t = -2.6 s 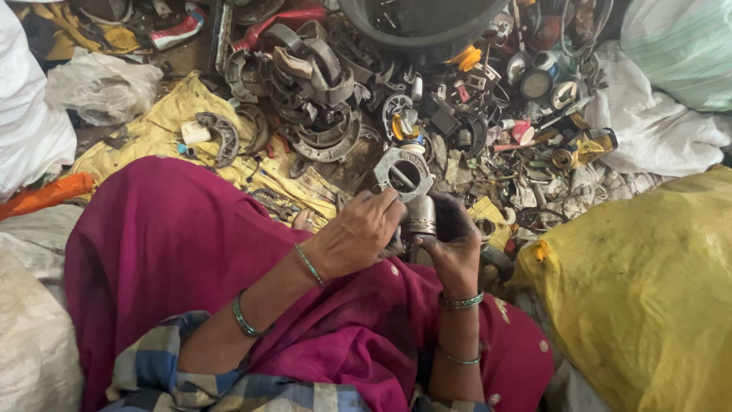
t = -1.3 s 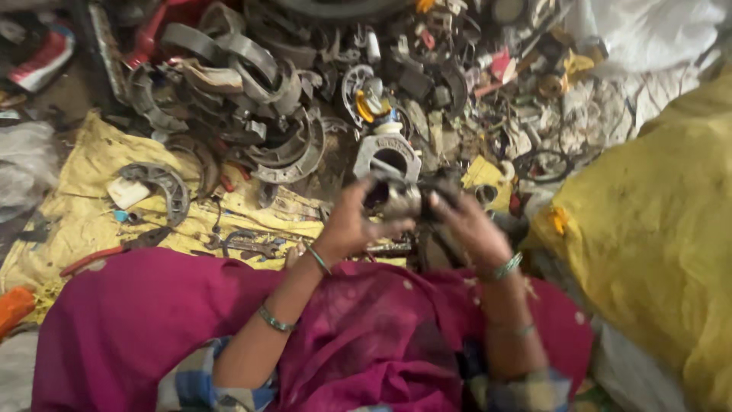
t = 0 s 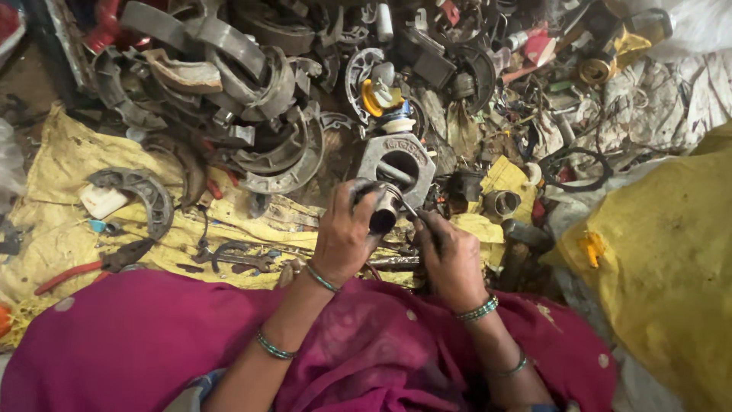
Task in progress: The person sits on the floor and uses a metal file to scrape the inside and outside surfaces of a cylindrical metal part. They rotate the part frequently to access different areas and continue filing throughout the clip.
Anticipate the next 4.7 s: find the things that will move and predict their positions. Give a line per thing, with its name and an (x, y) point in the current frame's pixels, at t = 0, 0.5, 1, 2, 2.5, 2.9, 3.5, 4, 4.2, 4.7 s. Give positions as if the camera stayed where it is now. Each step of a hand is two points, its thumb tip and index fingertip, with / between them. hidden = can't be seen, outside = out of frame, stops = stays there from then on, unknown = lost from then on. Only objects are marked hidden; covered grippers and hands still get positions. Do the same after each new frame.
grooved cylindrical metal piston: (383, 209) (400, 222) (386, 207) (385, 210) (382, 203) (399, 215) (402, 218) (380, 208) stops
thin dark metal file: (417, 219) (458, 190) (450, 206) (437, 223) (423, 236) (449, 217) (456, 226) (439, 225) (425, 234) (422, 233)
left hand: (381, 225)/(381, 186) (401, 231)/(399, 204) (394, 227)/(385, 189) (396, 232)/(385, 191) (391, 222)/(378, 192) (413, 248)/(402, 192) (411, 254)/(397, 185) (358, 201)/(379, 183) (361, 203)/(376, 184) (372, 213)/(377, 185)
right hand: (419, 225)/(419, 214) (458, 200)/(453, 195) (452, 208)/(451, 197) (436, 227)/(437, 213) (422, 239)/(425, 228) (448, 218)/(433, 216) (428, 239)/(425, 221) (437, 231)/(432, 207) (425, 238)/(426, 221) (426, 239)/(423, 222)

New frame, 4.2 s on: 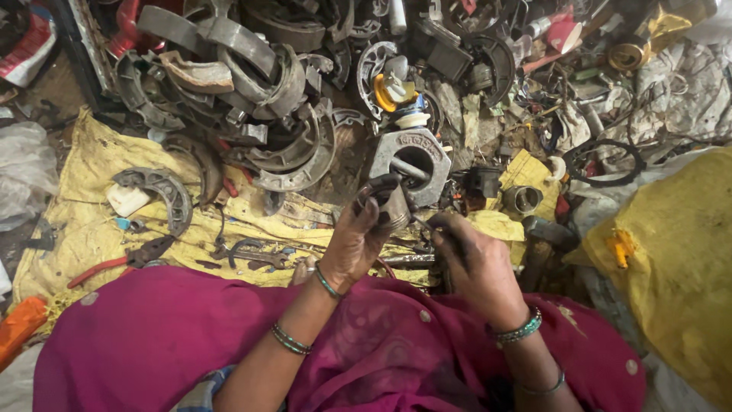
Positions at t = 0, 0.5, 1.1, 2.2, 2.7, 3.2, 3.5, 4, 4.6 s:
left hand: (371, 201)/(387, 182) (382, 212)/(388, 183) (386, 218)/(386, 183) (391, 214)/(390, 186) (389, 209)/(384, 181) (395, 216)/(396, 185) stops
right hand: (436, 236)/(438, 219) (437, 237)/(434, 220) (432, 238)/(432, 221) (436, 245)/(427, 226) (434, 247)/(429, 235) (437, 234)/(436, 220) (433, 241)/(430, 226) (437, 238)/(435, 223) (433, 244)/(428, 226)

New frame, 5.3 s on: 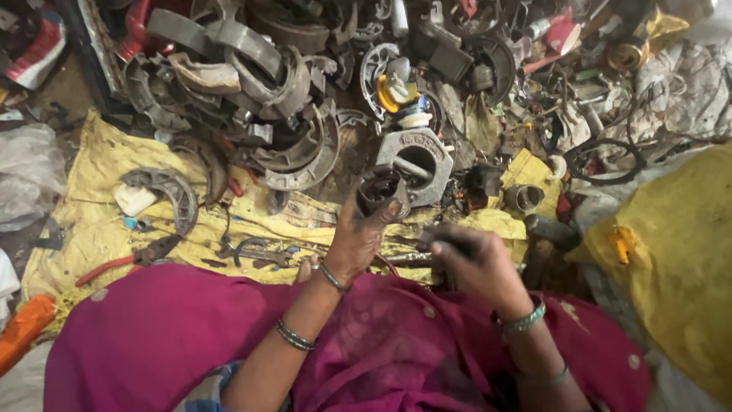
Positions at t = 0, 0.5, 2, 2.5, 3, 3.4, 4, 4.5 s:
grooved cylindrical metal piston: (382, 193) (395, 201) (383, 198) (389, 200) (395, 202) (400, 207) (397, 203) (397, 197)
thin dark metal file: (436, 240) (449, 232) (432, 237) (436, 231) (439, 232) (441, 237) (443, 219) (445, 206)
left hand: (393, 205)/(387, 174) (384, 207)/(398, 184) (390, 200)/(387, 183) (397, 207)/(393, 188) (406, 213)/(397, 188) (408, 222)/(398, 180) (414, 215)/(400, 195) (382, 193)/(390, 181)
right hand: (433, 250)/(428, 234) (444, 223)/(445, 228) (424, 232)/(439, 240) (428, 225)/(444, 232) (432, 233)/(448, 231) (432, 233)/(455, 233) (422, 261)/(436, 261) (446, 206)/(443, 206)

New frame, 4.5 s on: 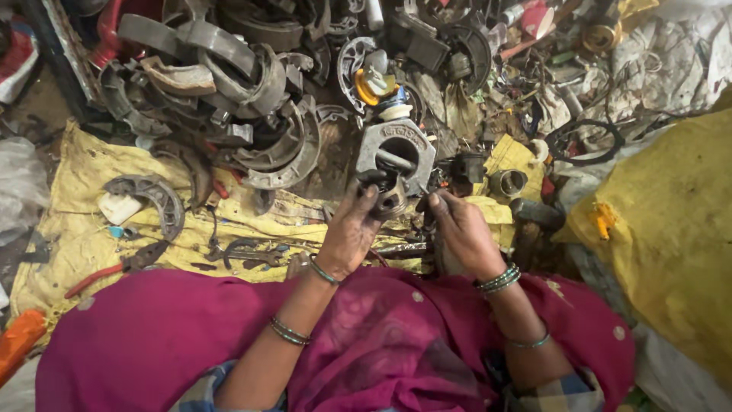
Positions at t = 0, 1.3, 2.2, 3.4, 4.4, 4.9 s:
grooved cylindrical metal piston: (383, 196) (390, 196) (391, 197) (410, 204) (437, 198) (435, 198)
thin dark metal file: (431, 203) (436, 211) (443, 218) (439, 225) (456, 229) (459, 221)
left hand: (368, 192)/(376, 180) (391, 201)/(389, 181) (400, 214)/(394, 189) (403, 207)/(403, 183) (410, 229)/(427, 209) (414, 228)/(422, 210)
right hand: (432, 202)/(430, 203) (427, 209)/(441, 211) (431, 214)/(446, 213) (443, 211)/(425, 213) (468, 203)/(440, 190) (460, 196)/(448, 201)

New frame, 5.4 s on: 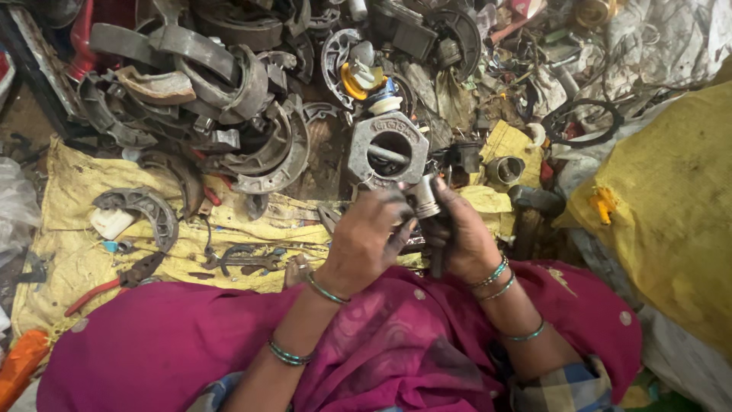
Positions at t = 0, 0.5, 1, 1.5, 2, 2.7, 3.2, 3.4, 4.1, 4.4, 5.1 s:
grooved cylindrical metal piston: (420, 198) (409, 219) (382, 197) (381, 194) (380, 193) (376, 193) (379, 196) (378, 196) (376, 195) (375, 197) (382, 198)
thin dark metal file: (440, 223) (436, 229) (441, 200) (438, 202) (439, 203) (435, 202) (437, 206) (435, 207) (433, 205) (428, 211) (434, 206)
left hand: (415, 221)/(406, 202) (400, 225)/(409, 189) (389, 215)/(379, 175) (390, 210)/(383, 172) (386, 209)/(375, 169) (391, 213)/(375, 174) (389, 215)/(374, 172) (388, 209)/(380, 173) (376, 197)/(377, 176) (380, 201)/(380, 178) (383, 206)/(383, 180)
right hand: (444, 185)/(425, 198) (444, 194)/(420, 203) (429, 200)/(429, 193) (431, 202)/(427, 191) (431, 205)/(430, 188) (430, 206)/(426, 191) (428, 206)/(429, 192) (425, 206)/(429, 195) (418, 203)/(428, 201) (410, 211)/(417, 207) (422, 202)/(431, 200)

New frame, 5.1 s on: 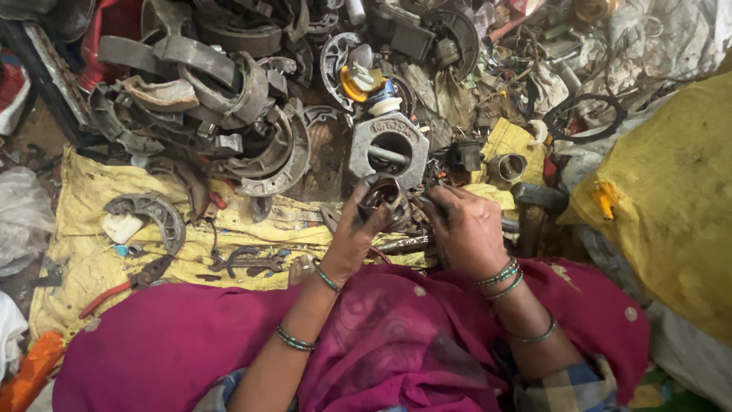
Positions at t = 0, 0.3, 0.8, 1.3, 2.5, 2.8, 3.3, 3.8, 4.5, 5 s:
grooved cylindrical metal piston: (384, 200) (383, 200) (381, 199) (382, 199) (385, 199) (384, 198) (356, 184) (384, 213) (409, 258) (394, 282)
thin dark metal file: (435, 207) (433, 207) (433, 206) (428, 217) (437, 207) (435, 230) hidden hidden hidden hidden
left hand: (384, 208)/(385, 182) (377, 204)/(377, 180) (367, 202)/(372, 174) (383, 207)/(382, 176) (372, 201)/(382, 179) (376, 198)/(383, 174) (365, 191)/(354, 169) (378, 227)/(376, 176) (402, 315)/(374, 277) (419, 337)/(371, 293)
right hand: (423, 203)/(431, 201) (418, 205)/(430, 204) (421, 201)/(429, 197) (411, 214)/(420, 209) (420, 203)/(434, 209) (399, 225)/(407, 220) (460, 197)/(458, 191) (431, 201)/(404, 182) (447, 233)/(435, 210) (444, 262)/(430, 240)

